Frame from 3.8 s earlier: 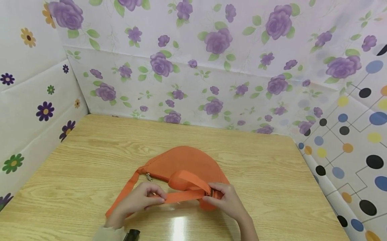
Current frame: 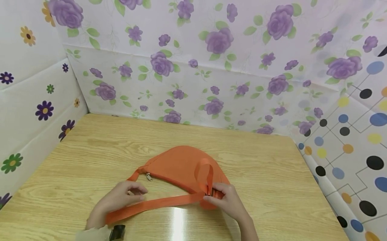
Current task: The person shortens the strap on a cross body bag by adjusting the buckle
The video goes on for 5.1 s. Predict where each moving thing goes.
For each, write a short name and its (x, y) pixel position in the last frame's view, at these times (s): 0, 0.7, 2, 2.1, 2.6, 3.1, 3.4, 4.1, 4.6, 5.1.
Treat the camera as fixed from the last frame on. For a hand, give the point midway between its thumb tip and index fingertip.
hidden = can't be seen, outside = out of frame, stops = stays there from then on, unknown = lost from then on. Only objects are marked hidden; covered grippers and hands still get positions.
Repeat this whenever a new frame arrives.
left hand: (147, 192) (177, 194) (190, 203) (189, 203) (181, 201) (173, 198) (169, 197) (156, 197) (146, 196) (137, 194)

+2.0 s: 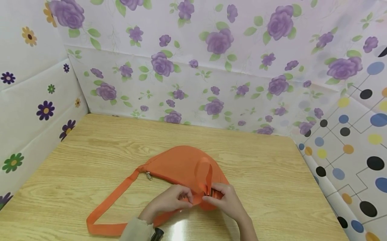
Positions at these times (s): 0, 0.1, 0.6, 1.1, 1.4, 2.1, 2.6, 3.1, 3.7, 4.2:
left hand: (191, 203) (189, 203) (181, 201) (173, 198) (169, 197) (157, 196) (146, 195) (137, 194) (129, 195) (126, 194)

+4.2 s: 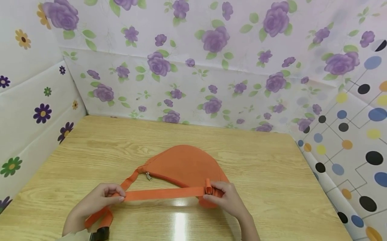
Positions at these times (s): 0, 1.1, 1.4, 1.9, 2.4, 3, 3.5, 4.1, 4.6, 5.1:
left hand: (124, 195) (135, 194) (148, 192) (174, 193) (191, 198) (197, 198) (197, 195) (199, 193) (196, 196) (190, 195)
right hand: (201, 192) (201, 191) (201, 191) (200, 191) (200, 191) (201, 190) (203, 190) (207, 193) (210, 199) (209, 198)

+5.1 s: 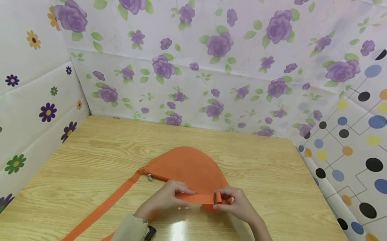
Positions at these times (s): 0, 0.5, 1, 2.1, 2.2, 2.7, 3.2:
left hand: (192, 197) (189, 197) (184, 195) (179, 198) (179, 198) (166, 201) (158, 204)
right hand: (210, 200) (211, 199) (213, 198) (211, 204) (212, 204) (214, 208) (215, 212)

